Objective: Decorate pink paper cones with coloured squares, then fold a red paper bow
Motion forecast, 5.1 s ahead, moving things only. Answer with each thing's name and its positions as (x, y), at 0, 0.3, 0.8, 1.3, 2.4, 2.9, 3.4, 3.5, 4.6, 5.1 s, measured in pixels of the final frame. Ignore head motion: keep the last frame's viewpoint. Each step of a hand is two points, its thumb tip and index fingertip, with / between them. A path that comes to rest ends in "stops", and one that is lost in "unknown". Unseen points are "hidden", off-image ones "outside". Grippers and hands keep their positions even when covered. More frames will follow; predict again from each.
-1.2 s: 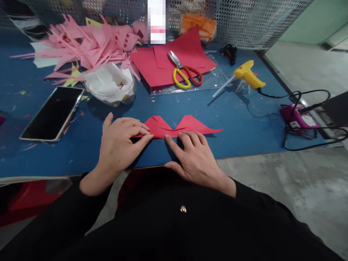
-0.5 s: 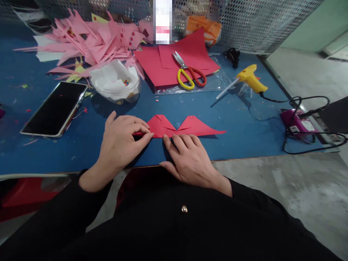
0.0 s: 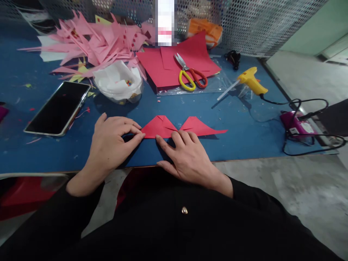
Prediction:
folded red paper bow piece: (178, 131) (178, 131) (167, 128) (167, 125) (177, 128) (176, 123) stops
left hand: (142, 131)/(140, 137) (140, 131)/(138, 137) (135, 132)/(129, 139) (132, 132)/(125, 138) (149, 143)/(154, 136) (164, 130)/(163, 135) (164, 130)/(163, 135) (164, 130)/(163, 135) (161, 130)/(162, 135) (160, 128)/(162, 128)
right hand: (156, 163)/(157, 136) (153, 163)/(154, 136) (149, 162)/(152, 139) (140, 160)/(139, 135) (191, 130)/(189, 132) (186, 126)/(185, 125) (185, 123)/(184, 126) (184, 122)/(183, 126) (184, 125)/(181, 126) (195, 125)/(191, 124)

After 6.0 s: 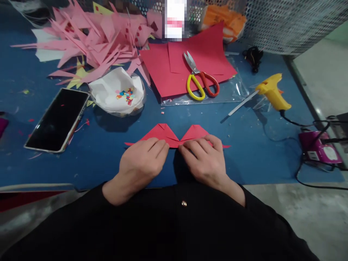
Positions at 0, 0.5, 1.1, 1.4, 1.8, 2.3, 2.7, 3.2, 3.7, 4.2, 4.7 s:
left hand: (166, 148)/(165, 148) (131, 149)/(136, 146) (169, 148)/(171, 146) (172, 149)/(174, 147) (180, 147)/(177, 147) (179, 142)/(177, 146) (180, 142)/(177, 145) (180, 142)/(176, 145) (180, 142)/(176, 145) (188, 157)/(190, 150) (187, 156)/(189, 148)
right hand: (185, 147)/(179, 149) (189, 147)/(183, 152) (188, 147)/(183, 150) (200, 147)/(196, 149) (192, 143)/(189, 147) (190, 143)/(190, 146) (191, 142)/(192, 147) (192, 142)/(192, 146) (192, 142)/(192, 145) (192, 142)/(192, 145) (195, 142)/(196, 145)

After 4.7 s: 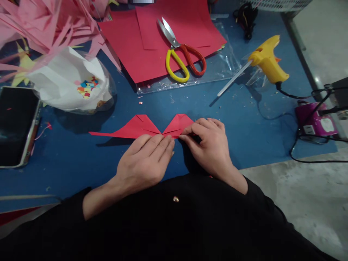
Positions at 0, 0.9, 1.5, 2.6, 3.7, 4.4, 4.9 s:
left hand: (173, 150)/(175, 141) (178, 152)/(178, 137) (182, 155)/(180, 136) (181, 155)/(179, 139) (153, 134)/(153, 138) (149, 134)/(146, 141) (142, 133)/(141, 140)
right hand: (181, 133)/(183, 137) (187, 132)/(189, 137) (196, 131)/(198, 135) (176, 161)/(176, 137) (167, 162)/(167, 137) (162, 163)/(163, 138) (159, 163)/(157, 137)

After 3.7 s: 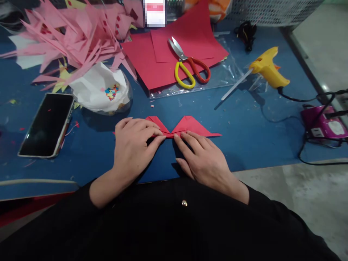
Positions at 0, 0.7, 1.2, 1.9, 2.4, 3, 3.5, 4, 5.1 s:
left hand: (164, 132)/(162, 136) (159, 132)/(157, 138) (154, 131)/(152, 138) (151, 130)/(148, 138) (146, 132)/(143, 139) (145, 133)/(144, 139) (137, 132)/(136, 138) (128, 132)/(129, 139) (139, 155)/(138, 137)
right hand: (176, 158)/(175, 136) (171, 159)/(172, 137) (168, 160)/(166, 135) (166, 158)/(164, 136) (162, 159)/(158, 137) (162, 157)/(159, 136) (157, 159)/(152, 136) (156, 160)/(146, 136) (153, 157)/(143, 136)

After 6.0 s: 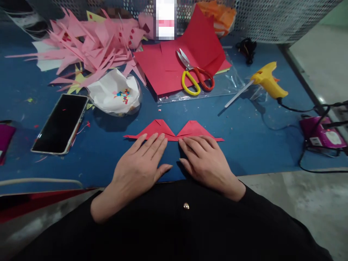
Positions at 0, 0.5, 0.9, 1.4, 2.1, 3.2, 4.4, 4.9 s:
yellow hot glue gun: (268, 78) (268, 78) (268, 78) (268, 78) (268, 78) (268, 78) (268, 78) (260, 76)
left hand: (170, 162)/(167, 140) (133, 156)/(137, 137) (154, 147)/(163, 141) (164, 141)/(164, 141) (170, 135)/(165, 139) (175, 152)/(175, 140) (162, 141)/(163, 140) (164, 139)/(165, 141)
right hand: (180, 157)/(179, 141) (212, 149)/(210, 139) (207, 145)/(203, 137) (184, 139)/(180, 141) (182, 135)/(181, 139) (182, 149)/(178, 142) (212, 139)/(212, 128) (268, 90)/(268, 85)

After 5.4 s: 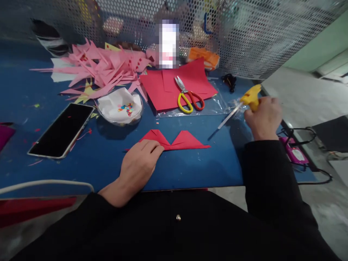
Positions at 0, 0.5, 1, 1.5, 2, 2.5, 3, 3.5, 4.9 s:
yellow hot glue gun: (252, 96) (207, 154) (197, 164) (195, 166) (195, 166) (196, 167) (206, 167) (223, 169) (230, 171)
left hand: (157, 151)/(162, 152) (162, 155)/(168, 153) (160, 159)/(167, 154) (160, 159)/(167, 153) (160, 160)/(167, 153) (160, 158)/(167, 152) (162, 158)/(167, 153) (160, 157)/(168, 154) (159, 160)/(170, 153)
right hand: (249, 108)/(260, 102) (199, 163)/(197, 159) (189, 170)/(198, 174) (186, 171)/(196, 174) (187, 170)/(198, 176) (188, 171)/(198, 175) (197, 171)/(206, 176) (214, 173)/(221, 179) (220, 174)/(229, 183)

